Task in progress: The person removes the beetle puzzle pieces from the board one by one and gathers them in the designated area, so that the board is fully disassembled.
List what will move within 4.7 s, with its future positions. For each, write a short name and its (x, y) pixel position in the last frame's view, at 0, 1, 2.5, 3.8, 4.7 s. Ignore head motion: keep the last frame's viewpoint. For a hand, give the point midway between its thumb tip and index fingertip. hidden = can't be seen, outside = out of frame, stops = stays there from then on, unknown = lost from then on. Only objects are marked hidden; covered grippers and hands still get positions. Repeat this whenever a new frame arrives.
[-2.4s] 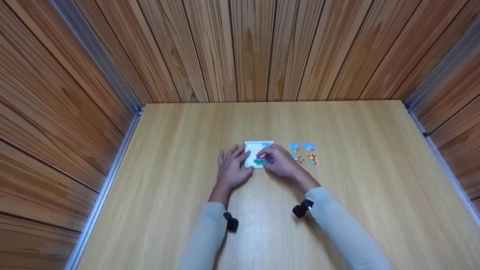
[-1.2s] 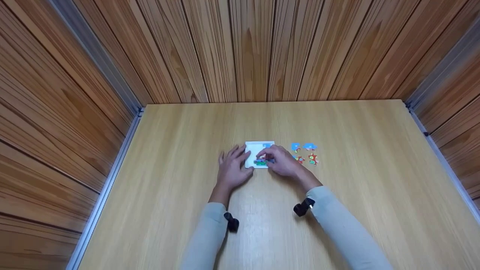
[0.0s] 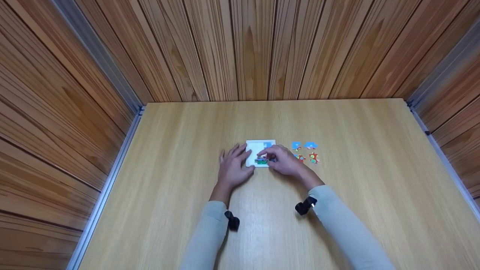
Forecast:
green and blue puzzle piece: (261, 160) (263, 157) (286, 151) (313, 159) (317, 171)
right hand: (266, 160) (267, 156) (289, 148) (316, 156) (320, 170)

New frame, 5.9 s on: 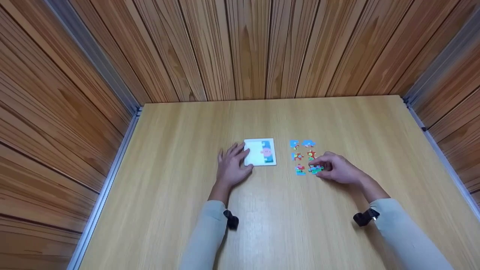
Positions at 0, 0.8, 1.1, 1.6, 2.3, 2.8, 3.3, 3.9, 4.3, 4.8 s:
right hand: (317, 171) (316, 171) (316, 168) (308, 158) (284, 153) (272, 149) (264, 151) (263, 155) stops

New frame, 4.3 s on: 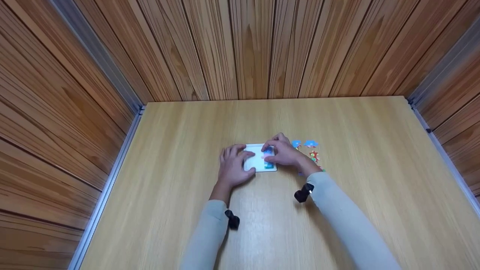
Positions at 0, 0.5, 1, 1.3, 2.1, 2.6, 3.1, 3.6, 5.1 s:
blue sky corner puzzle piece: (268, 151) (268, 151) (268, 150) (268, 149) (267, 149) (267, 150) (267, 150) (269, 148) (302, 138)
right hand: (266, 155) (267, 155) (268, 154) (267, 152) (267, 151) (268, 151) (269, 150) (271, 147) (304, 138)

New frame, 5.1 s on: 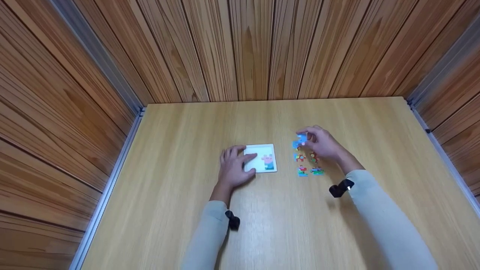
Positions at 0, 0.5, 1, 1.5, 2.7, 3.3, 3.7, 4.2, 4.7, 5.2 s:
blue sky corner puzzle piece: (302, 139) (315, 138) (324, 141) stops
right hand: (304, 139) (317, 138) (325, 141) (327, 144) (327, 144) (319, 143) (306, 143) (290, 145) (277, 147) (268, 152)

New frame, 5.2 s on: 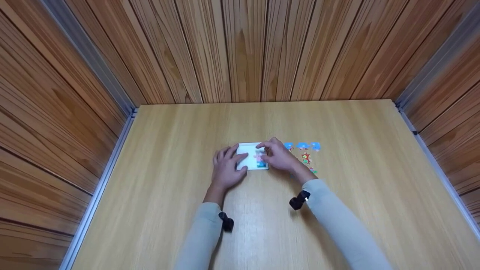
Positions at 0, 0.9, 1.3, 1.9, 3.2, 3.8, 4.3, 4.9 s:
pink pig face puzzle piece: (259, 157) (260, 157) (259, 157) (259, 156) (259, 156) (259, 156) (260, 155) (269, 151)
right hand: (262, 153) (261, 158) (261, 158) (260, 157) (262, 157) (263, 157) (265, 155) (273, 151)

